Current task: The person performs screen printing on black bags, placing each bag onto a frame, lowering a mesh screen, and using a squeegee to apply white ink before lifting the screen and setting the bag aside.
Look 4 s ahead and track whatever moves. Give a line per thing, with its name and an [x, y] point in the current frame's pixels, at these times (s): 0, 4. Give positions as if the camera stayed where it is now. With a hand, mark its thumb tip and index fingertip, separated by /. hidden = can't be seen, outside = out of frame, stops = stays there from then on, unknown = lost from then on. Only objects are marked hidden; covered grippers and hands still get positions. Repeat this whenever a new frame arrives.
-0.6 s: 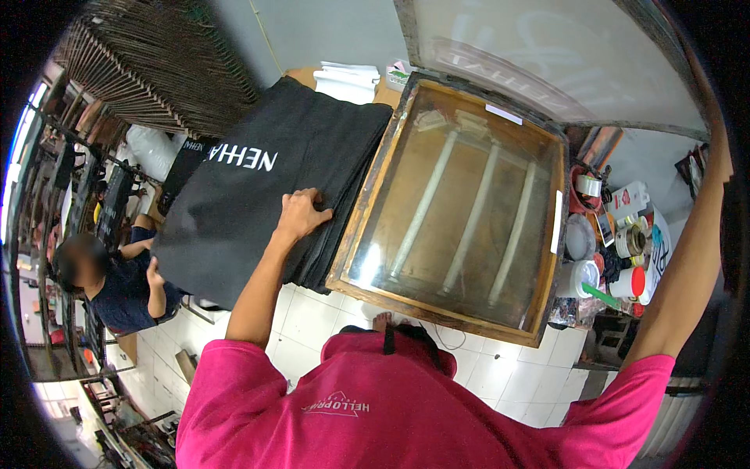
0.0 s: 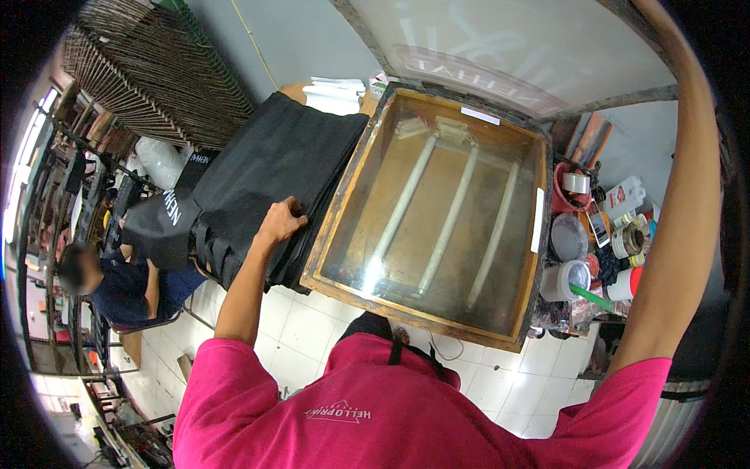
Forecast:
black fabric bag: [272, 182] [444, 216]
left hand: [305, 214]/[297, 208] [532, 242]/[535, 180]

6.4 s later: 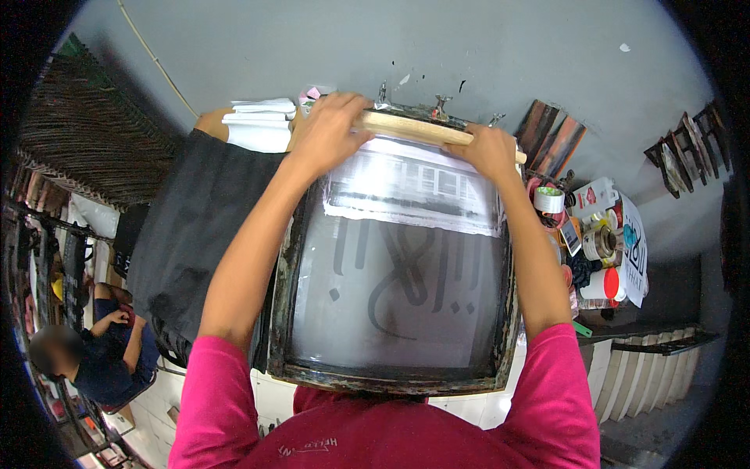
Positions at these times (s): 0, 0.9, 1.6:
wooden squeegee: [424, 131] [424, 220] [424, 125]
left hand: [373, 125]/[371, 103] [357, 221]/[358, 203] [308, 383]/[265, 319]
right hand: [445, 152]/[466, 138] [453, 235]/[465, 221] [444, 146]/[462, 123]

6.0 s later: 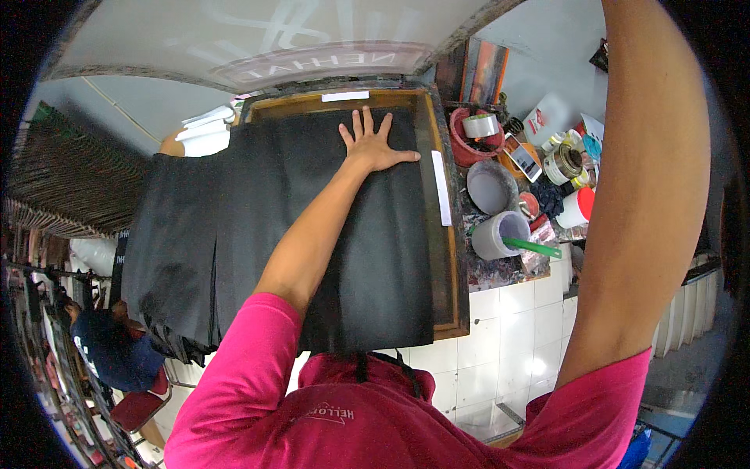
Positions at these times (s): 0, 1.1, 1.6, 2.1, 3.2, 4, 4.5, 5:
mesh printing screen frame: hidden hidden hidden [268, 41] [340, 212] [333, 208] [335, 207] [324, 208]
wooden squeegee: hidden hidden hidden hidden [321, 88] [327, 160] [324, 120] [314, 93]
black fabric bag: [326, 232] [344, 220] [344, 216] [335, 223] hidden hidden hidden hidden
left hand: [419, 160]/[386, 115] [429, 148]/[394, 99] [438, 204]/[431, 149] [448, 210]/[438, 142] [298, 337]/[316, 346] [230, 284]/[213, 269] [230, 284]/[215, 269] [252, 118]/[243, 96]

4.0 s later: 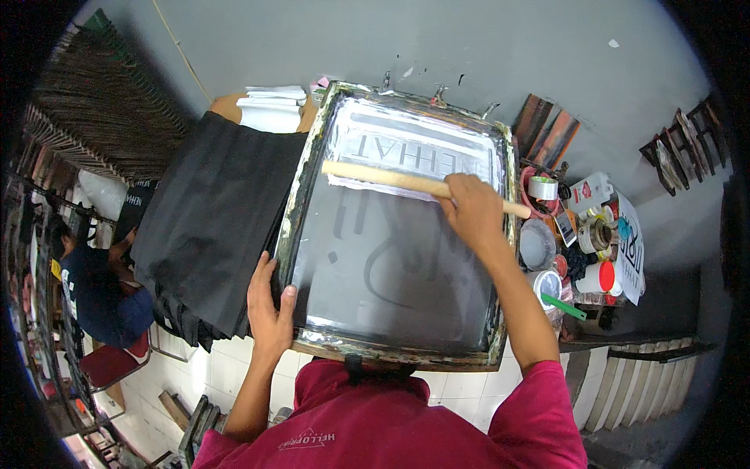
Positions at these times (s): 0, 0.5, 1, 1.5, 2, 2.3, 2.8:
wooden squeegee: [422, 186] [420, 143] [421, 114] [425, 143] [414, 195] [416, 184] [424, 108]
left hand: [290, 286]/[269, 263] [289, 285]/[268, 263] [358, 118]/[352, 90] [367, 138]/[357, 126] [347, 196]/[348, 172] [302, 240]/[279, 196] [301, 351]/[263, 283]
right hand: [440, 197]/[449, 187] [435, 151]/[440, 141] [442, 133]/[463, 122] [439, 160]/[467, 153] [451, 210]/[456, 196] [453, 198]/[460, 187] [444, 128]/[456, 106]

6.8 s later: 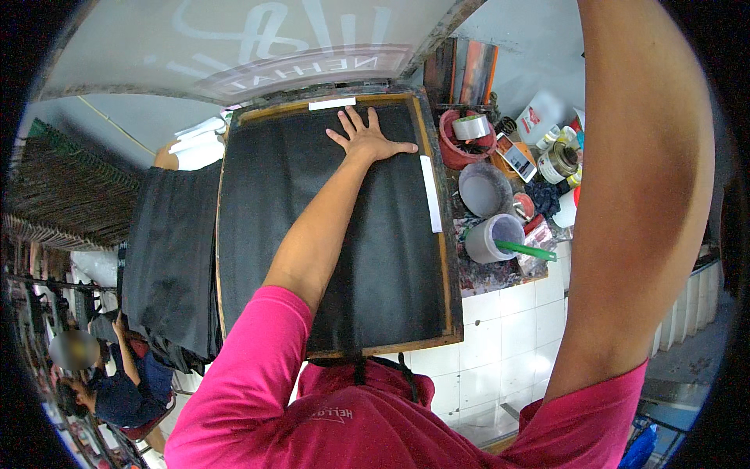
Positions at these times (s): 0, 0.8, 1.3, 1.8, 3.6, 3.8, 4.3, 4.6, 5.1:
mesh printing screen frame: hidden hidden [275, 199] [329, 220] [315, 219] [315, 219] [315, 219] [315, 219] [324, 220]
wooden squeegee: hidden hidden [211, 142] [310, 92] [305, 107] [308, 123] [307, 180] [303, 166] [301, 94]
black fabric bag: [334, 229] [325, 229] [281, 375] hidden hidden hidden hidden hidden hidden
left hand: [415, 153]/[366, 109] [409, 134]/[357, 95] [191, 333]/[217, 318] [275, 345]/[299, 351] [255, 122]/[248, 107] [255, 142]/[250, 131] [247, 203]/[242, 187] [222, 270]/[194, 237] [256, 356]/[206, 304]

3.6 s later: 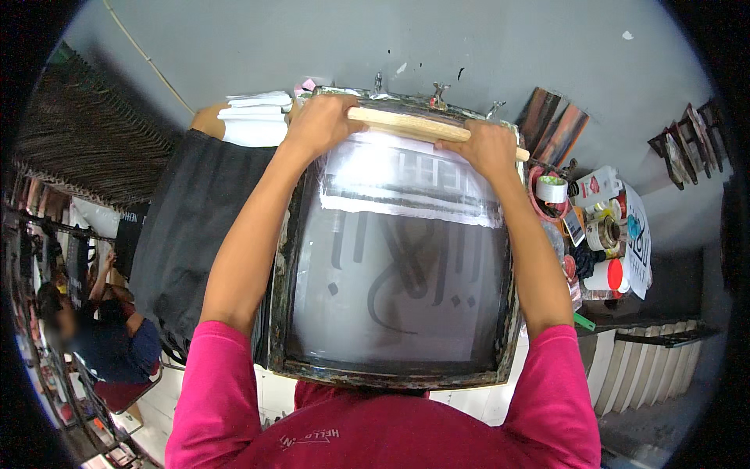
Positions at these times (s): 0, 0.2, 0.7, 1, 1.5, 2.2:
wooden squeegee: [427, 128] [427, 148] [418, 214] [417, 197] [419, 109] [449, 129]
left hand: [365, 124]/[357, 102] [358, 147]/[351, 130] [340, 219]/[338, 199] [298, 292]/[261, 243] [304, 376]/[254, 315] [293, 395]/[206, 334]
right hand: [439, 149]/[468, 136] [440, 166]/[471, 155] [450, 224]/[462, 212] [456, 209]/[467, 199] [441, 129]/[456, 106] [560, 156]/[583, 113]

